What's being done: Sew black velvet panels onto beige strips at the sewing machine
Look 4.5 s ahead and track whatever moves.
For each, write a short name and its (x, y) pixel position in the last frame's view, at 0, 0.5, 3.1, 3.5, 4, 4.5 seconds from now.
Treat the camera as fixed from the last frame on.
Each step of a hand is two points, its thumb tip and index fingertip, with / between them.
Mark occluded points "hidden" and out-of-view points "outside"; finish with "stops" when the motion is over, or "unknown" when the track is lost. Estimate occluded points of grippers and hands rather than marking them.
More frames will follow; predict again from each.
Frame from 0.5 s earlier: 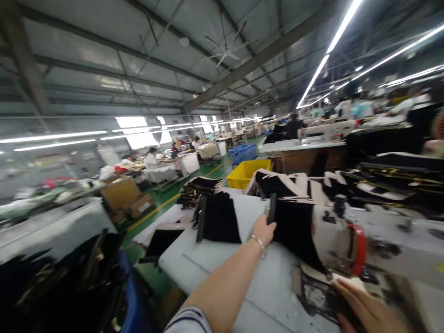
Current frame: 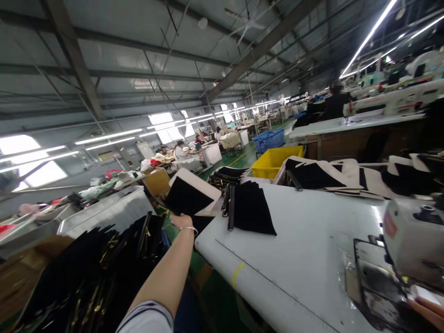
black velvet panel sewn to beige strip: (191, 194) (197, 220) stops
black velvet panel with zipper: (250, 208) (250, 208) (250, 206) (293, 246) (323, 326) outside
left hand: (196, 199)/(190, 197) (250, 226)/(251, 215) (261, 229)/(271, 219) (303, 281)/(312, 279) (335, 260)/(328, 251) (400, 296)/(402, 301)

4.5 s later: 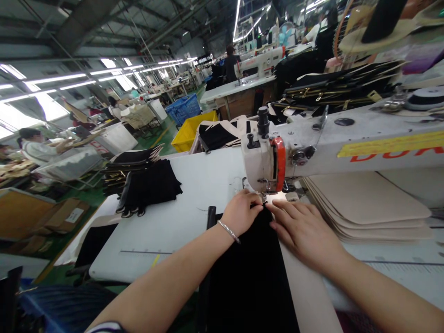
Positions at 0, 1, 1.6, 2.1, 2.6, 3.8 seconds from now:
beige strip with rounded corners: (298, 273) (297, 266) (294, 264) (297, 269) (291, 246) (276, 201)
black velvet panel with zipper: (248, 273) (247, 270) (244, 258) (242, 257) (240, 238) (236, 185)
left hand: (262, 206)/(263, 208) (265, 219)/(269, 209) outside/(280, 329) (277, 301)/(284, 261) (276, 282)/(283, 263) (262, 226)/(271, 222)
right hand: (275, 225)/(269, 208) (274, 227)/(269, 208) outside/(294, 306) unknown

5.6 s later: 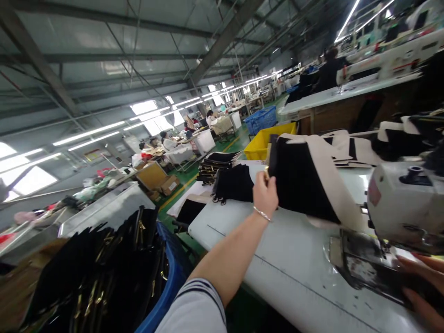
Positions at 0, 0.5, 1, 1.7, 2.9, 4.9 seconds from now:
beige strip with rounded corners: (333, 180) (246, 193) (192, 201) stops
black velvet panel with zipper: (300, 180) (236, 199) (188, 213) stops

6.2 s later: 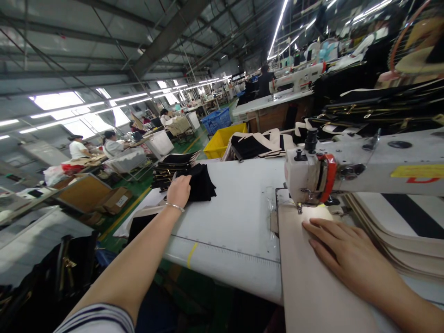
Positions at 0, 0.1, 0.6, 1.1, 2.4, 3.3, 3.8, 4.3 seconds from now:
beige strip with rounded corners: (321, 273) (322, 274) (324, 284) (327, 294) (344, 294) (336, 271) (344, 288) (335, 264)
black velvet panel with zipper: (194, 183) (196, 184) (241, 239) (266, 263) (294, 258) (285, 254) (290, 260) (283, 237)
left hand: (190, 185)/(195, 178) (194, 187)/(201, 177) (247, 204)/(240, 199) (285, 215)/(284, 218) (295, 216)/(297, 215) outside/(323, 319) outside/(330, 301) (316, 299)/(325, 279)
right hand: (313, 245)/(305, 225) (312, 242)/(305, 223) (312, 237)/(303, 220) (314, 236)/(304, 220) (309, 238)/(304, 217) outside/(328, 306) unknown

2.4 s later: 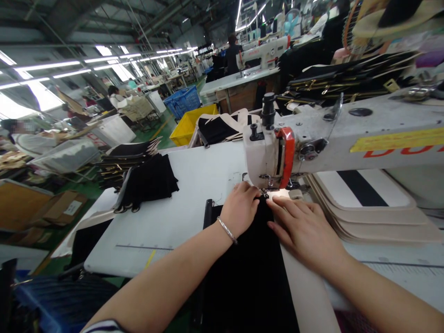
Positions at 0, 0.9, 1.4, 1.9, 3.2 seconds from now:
beige strip with rounded corners: (302, 276) (295, 253) (300, 269) (295, 248) (280, 196)
black velvet panel with zipper: (246, 271) (241, 255) (241, 257) (239, 239) (235, 176)
left hand: (260, 203)/(262, 201) outside/(283, 310) outside/(289, 290) (277, 290)/(286, 266) (262, 213)/(269, 214)
right hand: (272, 224)/(268, 203) (301, 329)/(288, 293) unknown

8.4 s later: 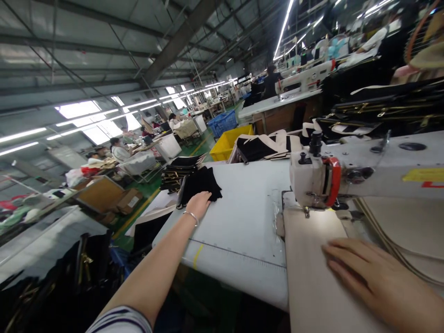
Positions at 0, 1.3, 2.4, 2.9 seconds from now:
beige strip with rounded corners: (323, 273) (351, 303) (355, 308) (357, 313)
black velvet panel with zipper: (200, 186) (297, 277) (294, 265) (295, 270)
left hand: (210, 199)/(212, 193) (298, 224)/(302, 220) (307, 234)/(313, 228) (306, 245)/(314, 233)
right hand: (331, 269)/(320, 247) (325, 244)/(314, 226) (318, 249)/(312, 226) (323, 265)/(317, 241)

